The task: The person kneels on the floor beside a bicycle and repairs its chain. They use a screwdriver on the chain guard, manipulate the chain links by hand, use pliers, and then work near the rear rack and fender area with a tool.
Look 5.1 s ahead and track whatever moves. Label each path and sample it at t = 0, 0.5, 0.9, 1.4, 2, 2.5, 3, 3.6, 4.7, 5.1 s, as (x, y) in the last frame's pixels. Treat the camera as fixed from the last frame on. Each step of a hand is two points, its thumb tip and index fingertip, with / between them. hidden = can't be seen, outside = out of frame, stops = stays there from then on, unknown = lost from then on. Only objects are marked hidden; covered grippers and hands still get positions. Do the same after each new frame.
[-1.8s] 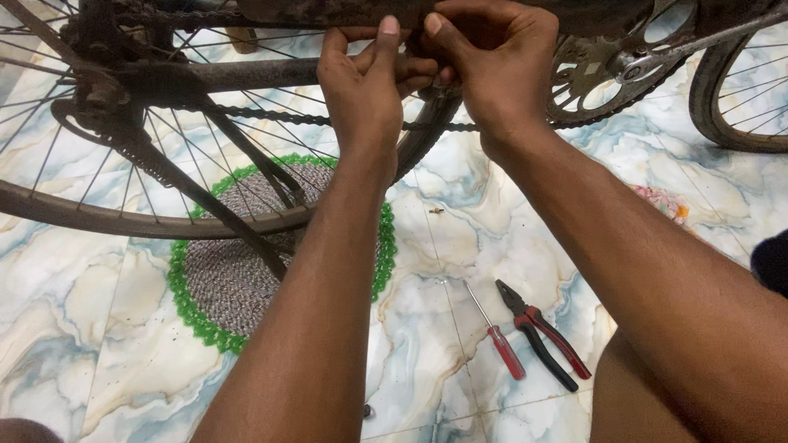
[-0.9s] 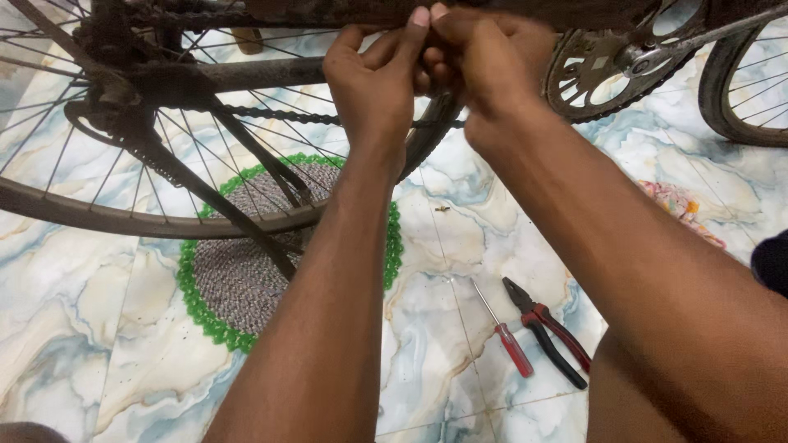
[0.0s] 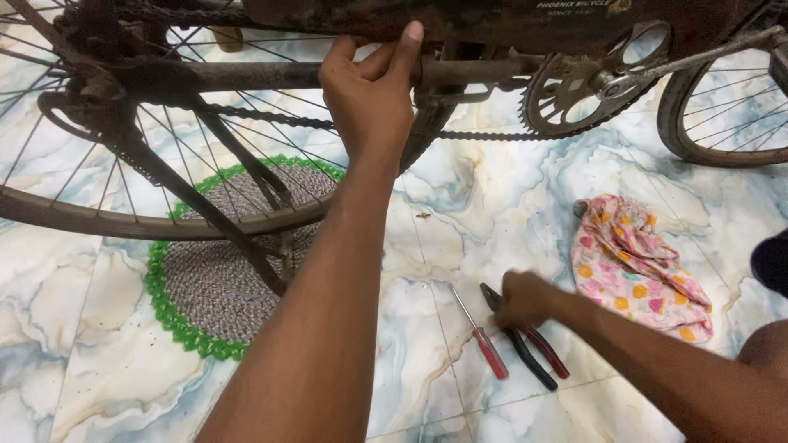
red-handled screwdriver: (479, 332) (490, 217) (499, 90) (483, 82) (485, 73) (521, 34) (497, 27) (500, 38) (488, 65) (493, 60)
left hand: (425, 2)/(397, 8) outside/(392, 11) outside/(396, 9) (414, 2)/(392, 16) (412, 10)/(385, 22) outside/(389, 4) outside/(384, 6) (448, 1)/(387, 7) (442, 2)/(382, 2) (440, 9)/(382, 13)
right hand: (489, 327)/(518, 315) (473, 231)/(472, 222) (481, 106)/(470, 95) (466, 104)/(453, 86) (458, 97)/(446, 75) (489, 29)/(462, 32) (471, 65)/(467, 52) (442, 89)/(460, 65) (452, 96)/(459, 102) (462, 67)/(447, 87)

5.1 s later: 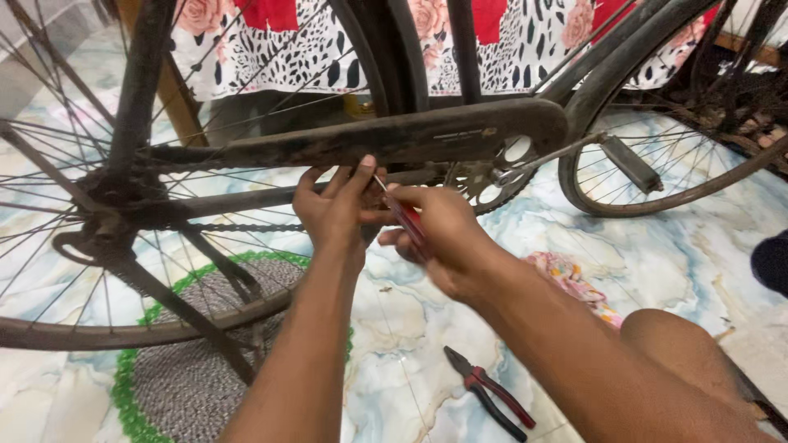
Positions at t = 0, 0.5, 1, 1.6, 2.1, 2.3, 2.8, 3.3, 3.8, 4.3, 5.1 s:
red-handled screwdriver: (394, 203) (400, 206) (396, 190) (399, 200) (391, 193) (393, 197) (396, 180) (407, 206) (403, 197) (395, 200) (394, 191)
left hand: (369, 156)/(331, 154) (370, 149)/(331, 154) (369, 149)/(333, 156) (370, 153)/(334, 156) (370, 156)/(339, 156) (363, 153)/(330, 157) (364, 150)/(335, 155) (368, 156)/(331, 153) (363, 150)/(334, 147) (361, 153)/(328, 151) (369, 160)/(312, 159)
right hand: (388, 191)/(381, 201) (386, 181)/(371, 190) (389, 190)/(380, 185) (397, 189)/(379, 198) (395, 183)/(374, 195) (402, 181)/(382, 192) (394, 175)/(386, 190) (410, 185)/(388, 203) (407, 179)/(390, 198) (391, 184)/(380, 205) (401, 184)/(379, 172)

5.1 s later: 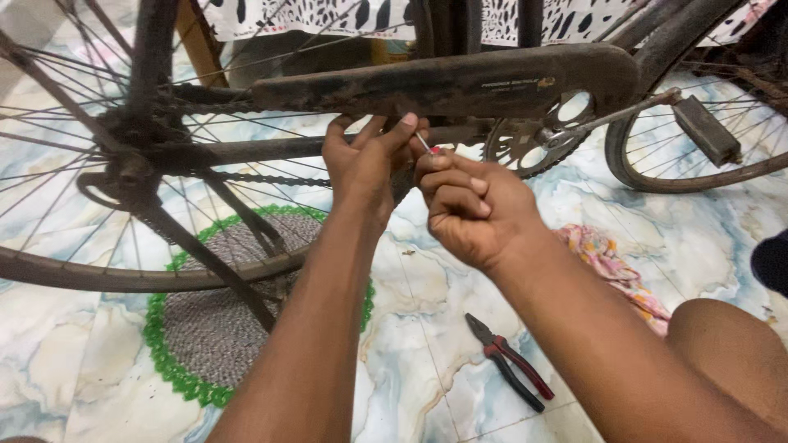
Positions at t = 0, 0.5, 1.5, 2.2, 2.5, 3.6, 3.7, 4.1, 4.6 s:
red-handled screwdriver: (435, 151) (425, 136) (420, 127) (440, 159) (645, 104) (691, 187) (681, 200) (614, 239) (638, 193)
bicycle pedal with crank arm: (705, 130) (705, 130) (705, 130) (705, 130) (699, 142) (680, 178) (667, 192) (610, 224) (539, 256)
left hand: (407, 114)/(342, 111) (405, 110)/(359, 108) (397, 112)/(360, 114) (373, 104)/(364, 108) (418, 127)/(390, 129) (585, 41)/(567, 48) (602, 40)/(576, 42) (605, 39)/(575, 44) (619, 25)/(603, 16)
right hand: (442, 144)/(419, 128) (427, 152)/(427, 156) (422, 133)/(431, 133) (440, 134)/(435, 158) (622, 117)/(649, 107) (652, 193)/(664, 200) (638, 202)/(655, 207) (581, 241)/(599, 248) (513, 262)/(528, 273)

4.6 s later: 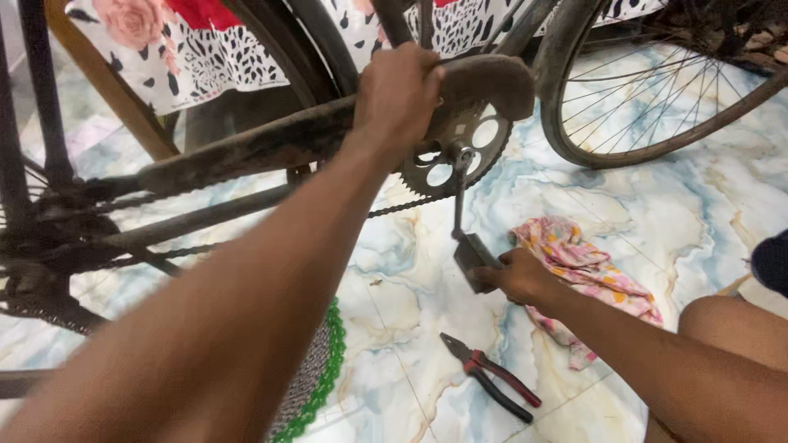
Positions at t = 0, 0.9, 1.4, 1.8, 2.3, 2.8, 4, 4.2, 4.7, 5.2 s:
red-handled screwdriver: (564, 180) (575, 60) (568, 74) (566, 65) (628, 92) (656, 123) (665, 107) (663, 113) (612, 99) (510, 108)
bicycle pedal with crank arm: (478, 263) (398, 244) (423, 210) (452, 167) (530, 54) (530, 54) (590, 110) (591, 113) (583, 117) (592, 119)
left hand: (463, 44)/(453, 36) (350, 85)/(376, 144) (373, 44)/(382, 73) unknown
right hand: (468, 271)/(488, 278) (504, 55)/(549, 64) (499, 72)/(537, 74) (500, 73)/(539, 67) (579, 69)/(599, 84) (632, 91)/(622, 131) (605, 100)/(634, 111) (607, 104)/(628, 119) (553, 116)/(567, 107) (462, 121)/(479, 79)

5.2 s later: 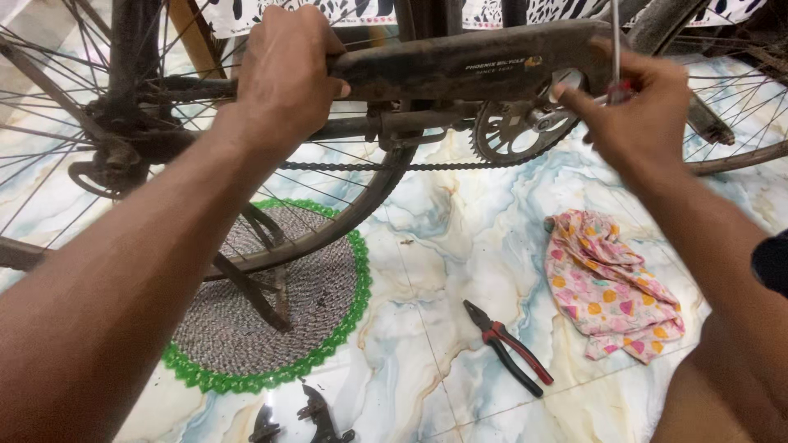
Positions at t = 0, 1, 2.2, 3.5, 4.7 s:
red-handled screwdriver: (616, 86) (547, 243) (512, 339) (456, 331) outside
black horseshoe bicycle lock: (299, 422) (299, 422) (299, 422) (342, 349) hidden
left hand: (345, 75)/(343, 47) (374, 138)/(370, 129) (402, 402)/(384, 358) (338, 337)/(324, 319) outside
right hand: (559, 91)/(589, 49) (521, 248)/(520, 228) (497, 354)/(499, 349) (430, 354)/(440, 342) outside

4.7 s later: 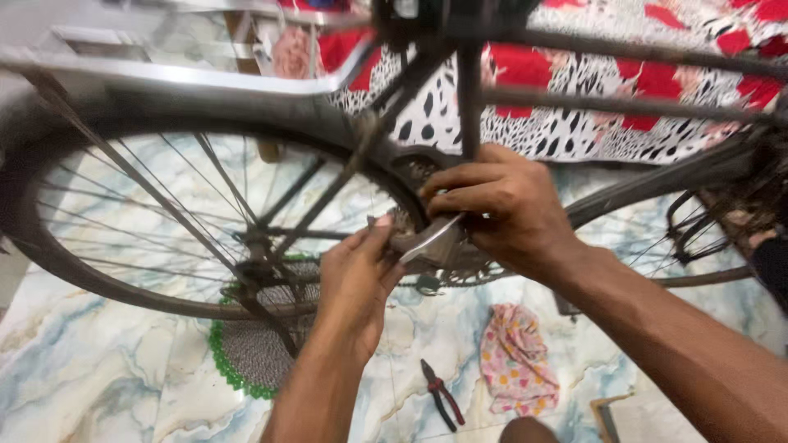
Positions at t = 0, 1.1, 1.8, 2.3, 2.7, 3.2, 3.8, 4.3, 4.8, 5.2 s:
red-handled screwdriver: (446, 228) hidden (447, 165) (443, 173) (444, 173) (418, 253) (396, 231) (430, 206) (418, 216) (432, 233)
black horseshoe bicycle lock: (421, 203) outside outside outside outside outside outside outside outside outside
left hand: (376, 223)/(396, 227) (353, 176)/(368, 179) (356, 172)/(365, 178) (334, 181)/(375, 193) (333, 190)/(369, 196) (344, 202)/(367, 212) (355, 180)/(365, 188) (347, 178)/(365, 189) (344, 192)/(370, 208) (364, 181)/(389, 187)
right hand: (451, 218)/(433, 205) (385, 149)/(408, 135) (390, 152)/(392, 150) (384, 159)/(412, 144) (386, 149)/(414, 137) (404, 199)/(400, 192) (378, 209)/(372, 202) (400, 226)/(391, 205) (371, 213)/(377, 202) (401, 210)/(404, 199)

